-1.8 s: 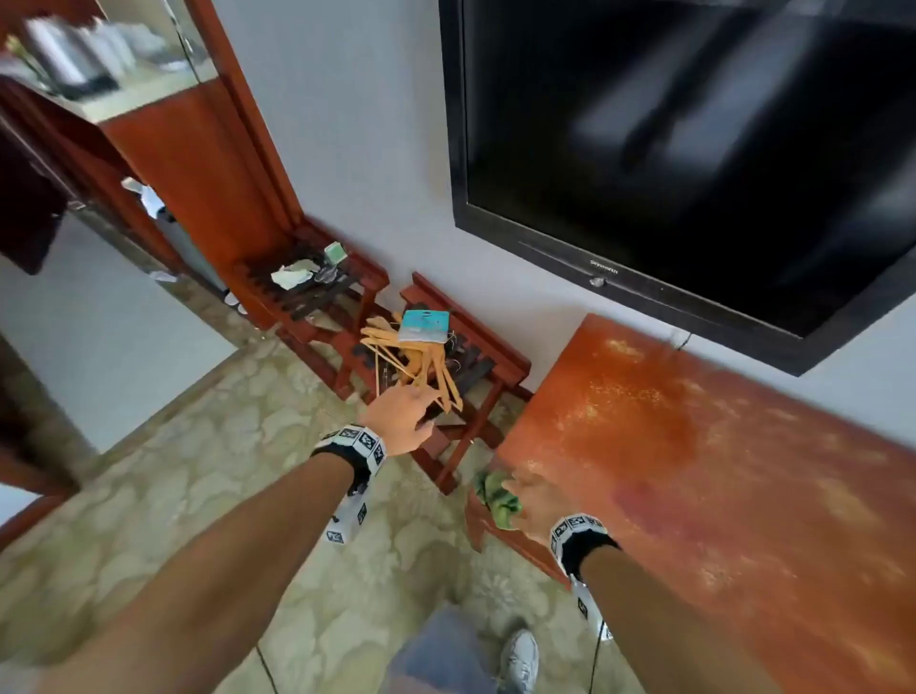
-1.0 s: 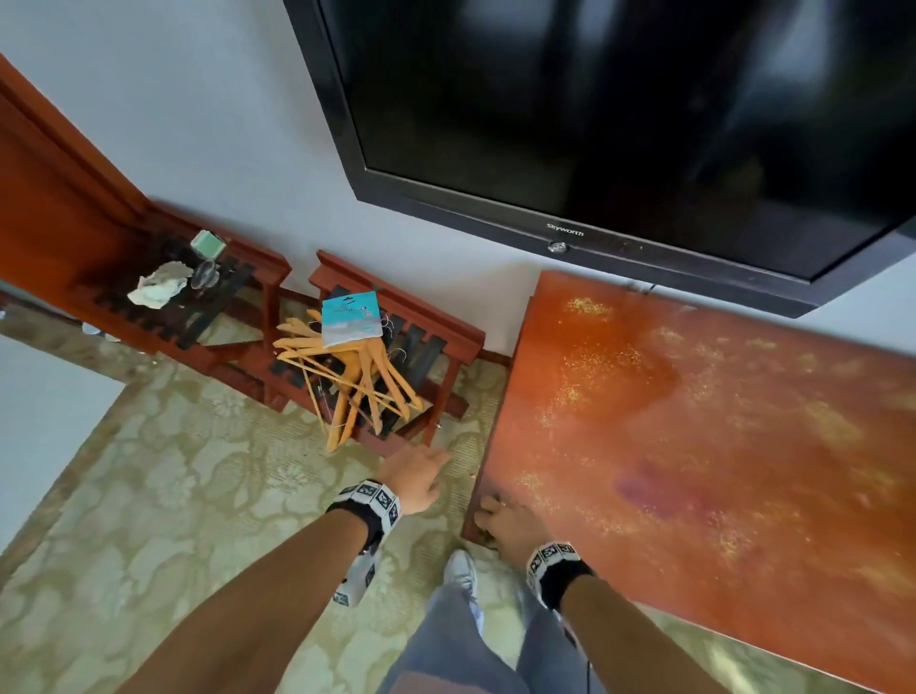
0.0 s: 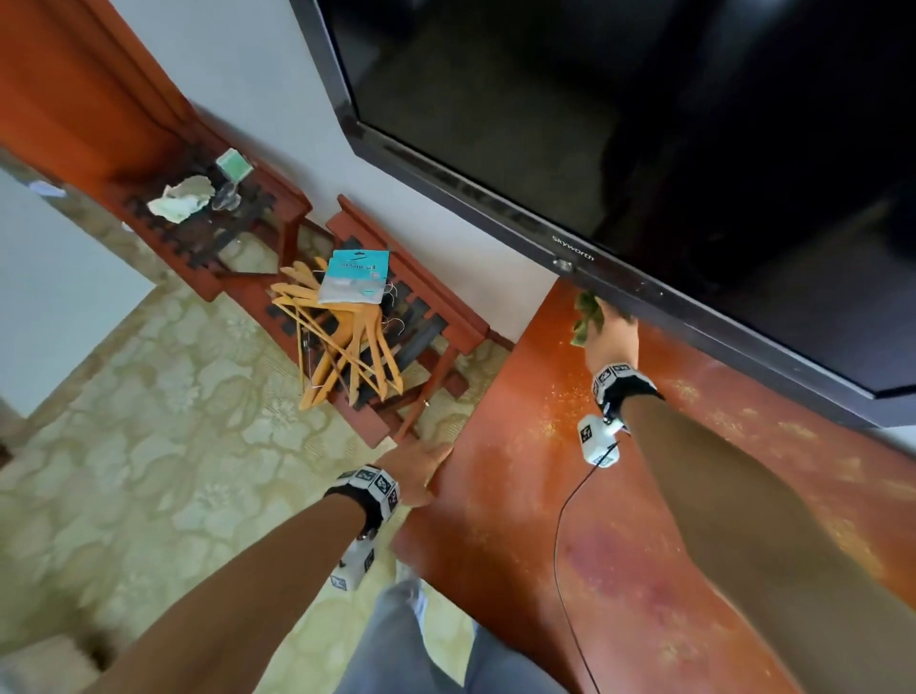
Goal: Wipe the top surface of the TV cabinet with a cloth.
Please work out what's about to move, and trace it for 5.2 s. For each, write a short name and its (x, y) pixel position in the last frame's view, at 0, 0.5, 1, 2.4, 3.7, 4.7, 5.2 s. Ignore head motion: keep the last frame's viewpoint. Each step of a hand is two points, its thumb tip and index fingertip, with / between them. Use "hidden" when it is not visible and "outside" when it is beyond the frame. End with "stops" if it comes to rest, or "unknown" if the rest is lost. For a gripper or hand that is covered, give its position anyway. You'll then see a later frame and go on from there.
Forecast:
green cloth: (588, 316) (566, 295) (507, 368) (415, 558) (487, 458) (559, 360) (577, 307)
left hand: (430, 489)/(446, 432) (425, 496)/(448, 439) (401, 495)/(426, 435) (388, 540)/(436, 451) (439, 515)/(471, 418) (464, 484)/(497, 394) (463, 482)/(497, 393)
right hand: (588, 320)/(576, 309) (561, 315)/(562, 298) (500, 392)/(488, 373) (443, 593)/(409, 568) (490, 500)/(479, 472) (550, 383)/(553, 375) (553, 331)/(568, 304)

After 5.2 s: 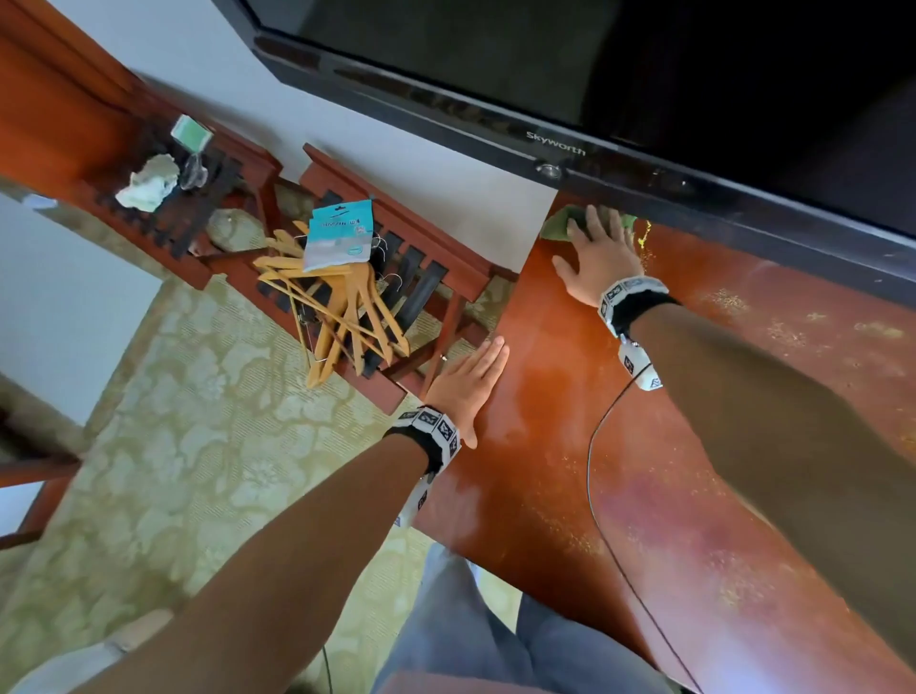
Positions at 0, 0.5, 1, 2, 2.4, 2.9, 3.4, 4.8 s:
green cloth: (584, 223) (534, 338) (479, 451) (551, 571) (546, 579) (530, 510) (590, 387) (575, 276)
left hand: (477, 444)/(500, 342) (471, 455)/(484, 352) (420, 536)/(445, 430) (456, 611)/(464, 494) (468, 600)/(464, 486) (477, 552)/(476, 441) (493, 491)/(500, 383) (495, 452)/(510, 355)
right hand: (557, 258)/(573, 222) (505, 386)/(518, 340) (443, 509)/(458, 449) (556, 633)/(530, 578) (526, 629)/(532, 575) (498, 556)/(515, 501) (549, 422)/(576, 379) (551, 325)/(555, 280)

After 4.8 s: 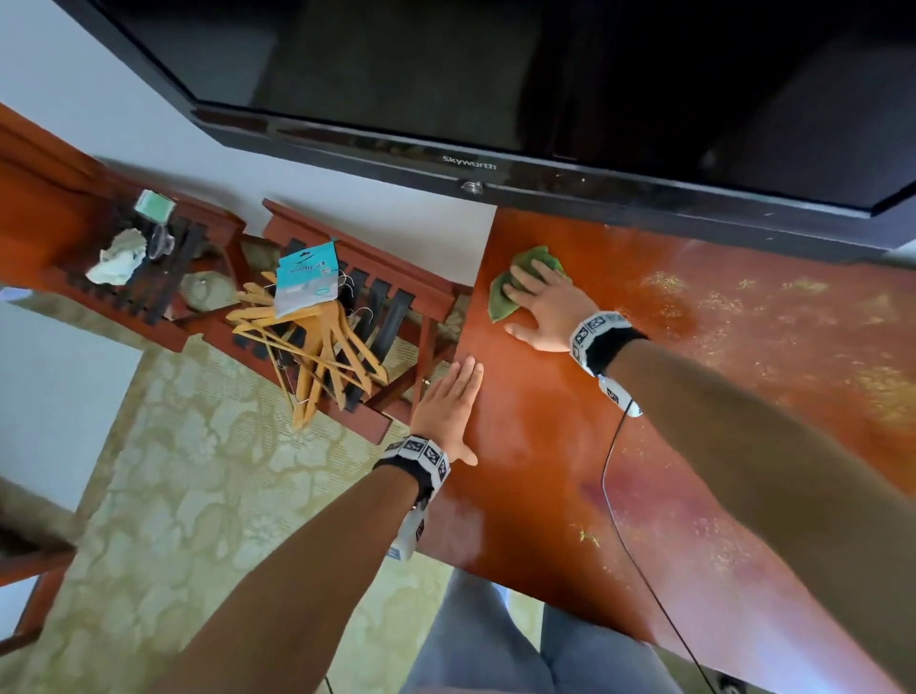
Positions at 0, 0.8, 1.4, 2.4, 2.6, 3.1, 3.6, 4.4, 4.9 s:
green cloth: (522, 280) (511, 482) (531, 580) (593, 502) (595, 437) (586, 492) (584, 507) (609, 253) (562, 337)
left hand: (476, 459)/(475, 363) (458, 523)/(448, 428) (452, 598)/(443, 497) (507, 557)/(493, 454) (502, 551)/(499, 448) (498, 532)/(492, 428) (516, 485)/(506, 380) stops
right hand: (507, 328)/(505, 287) (494, 537)/(494, 481) (529, 643)/(511, 583) (558, 555)/(575, 493) (562, 476)/(576, 428) (561, 518)/(567, 501) (601, 582)/(576, 531) (597, 266)/(592, 247) (558, 366)/(537, 341)

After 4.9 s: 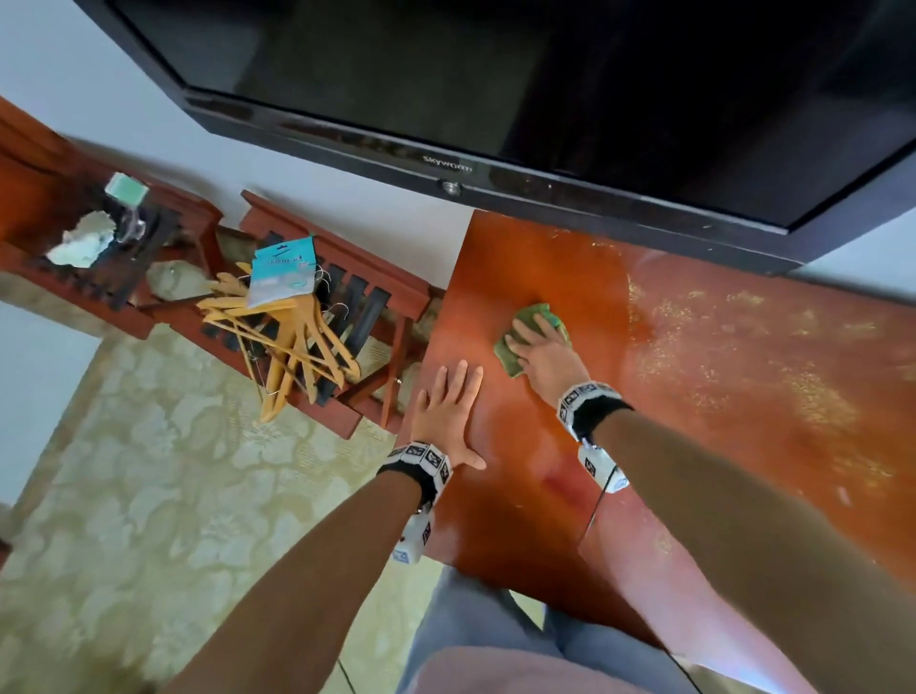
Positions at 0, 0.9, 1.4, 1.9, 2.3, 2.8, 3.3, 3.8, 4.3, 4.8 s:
green cloth: (530, 336) (525, 238) (627, 263) (494, 410) (523, 509) (608, 592) (650, 610) (604, 567) (602, 558) (607, 473)
left hand: (483, 468)/(475, 369) (457, 442)/(441, 351) (459, 442)/(442, 350) (442, 483)/(412, 411) (472, 526)/(454, 447) (517, 589)/(509, 500) (555, 592)/(541, 490) (556, 596)/(542, 490) (555, 575)/(542, 487) (540, 579)/(538, 486)
right hand: (525, 363)/(506, 339) (515, 248)/(515, 226) (615, 268)/(620, 260) (488, 434)/(471, 409) (537, 565)/(508, 528) (610, 632)/(583, 598) (679, 667)/(636, 621) (615, 615)/(584, 579) (610, 597)/(574, 562) (594, 521)/(580, 470)

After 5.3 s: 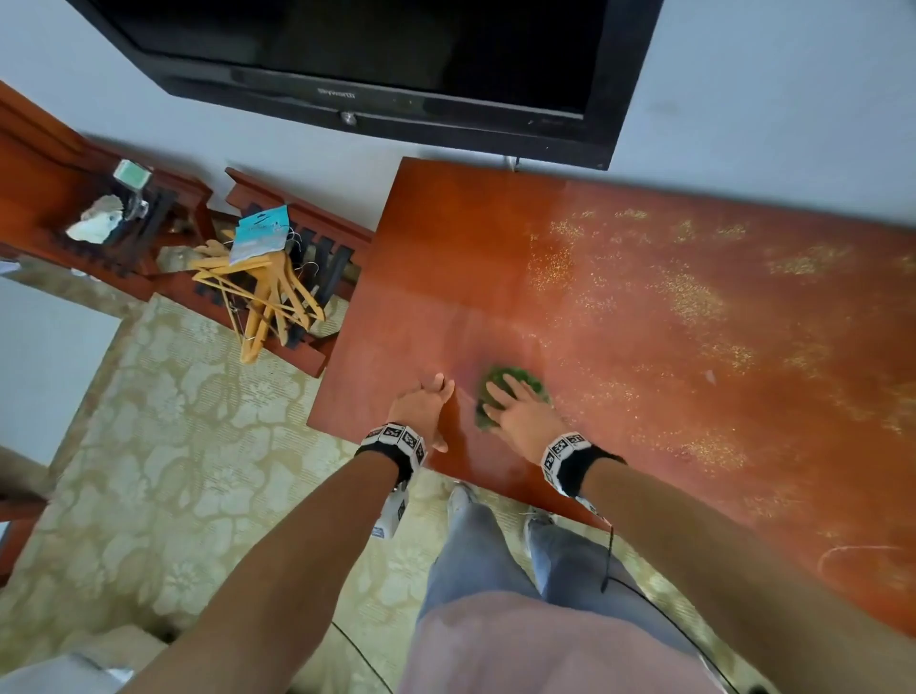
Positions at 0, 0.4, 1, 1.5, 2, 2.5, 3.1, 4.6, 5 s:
green cloth: (508, 396) (524, 381) (550, 200) (507, 216) (522, 271) (603, 198) (556, 297) (616, 496) (573, 457)
left hand: (446, 451)/(449, 380) (466, 399)/(459, 316) (476, 362)/(469, 280) (476, 362)/(469, 280) (479, 364)/(481, 277) (478, 365)/(481, 277) (478, 364)/(478, 282) (509, 470)/(505, 398) (511, 467)/(510, 375)
right hand: (500, 426)/(485, 401) (529, 403)/(501, 375) (543, 217)/(539, 197) (489, 242)/(487, 218) (509, 300)/(503, 263) (584, 208)/(591, 195) (539, 316)/(536, 290) (587, 513)/(593, 484) (566, 481)/(546, 442)

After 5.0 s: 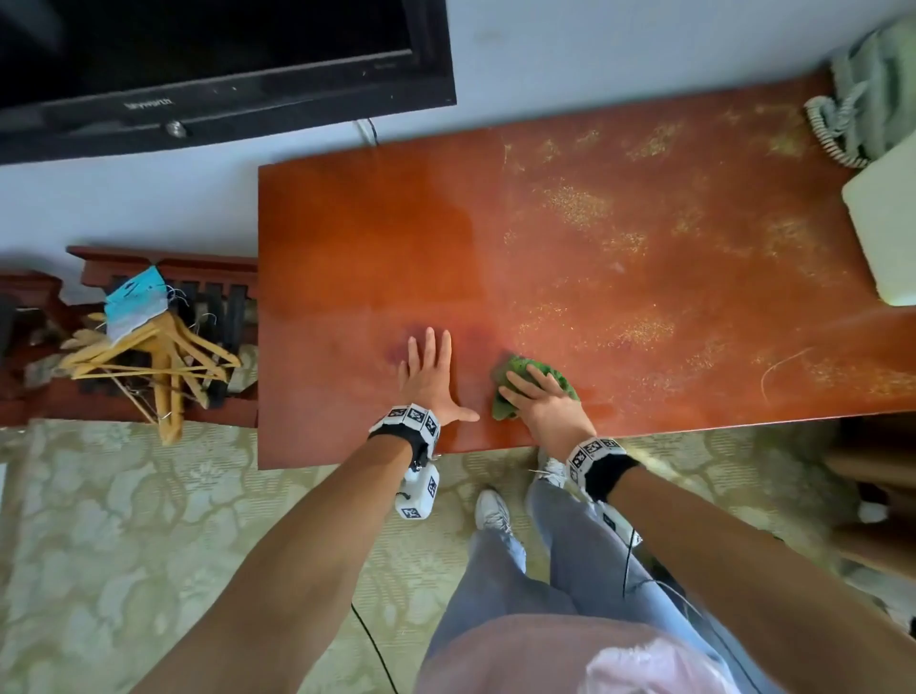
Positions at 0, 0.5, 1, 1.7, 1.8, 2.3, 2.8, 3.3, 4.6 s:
green cloth: (531, 388) (509, 277) (513, 335) (490, 145) (490, 134) (538, 141) (524, 277) (563, 400) (575, 353)
left hand: (479, 420)/(444, 335) (465, 409)/(444, 333) (460, 371)/(444, 318) (462, 316)/(439, 235) (462, 316)/(440, 235) (463, 315)/(440, 232) (461, 319)/(443, 242) (505, 428)/(475, 350) (530, 400)/(505, 320)
right hand: (533, 412)/(502, 384) (503, 302)/(483, 281) (520, 355)/(483, 341) (486, 163)/(473, 152) (484, 148)/(472, 136) (536, 163)/(524, 145) (529, 303)/(495, 280) (568, 426)/(532, 410) (575, 383)/(546, 364)

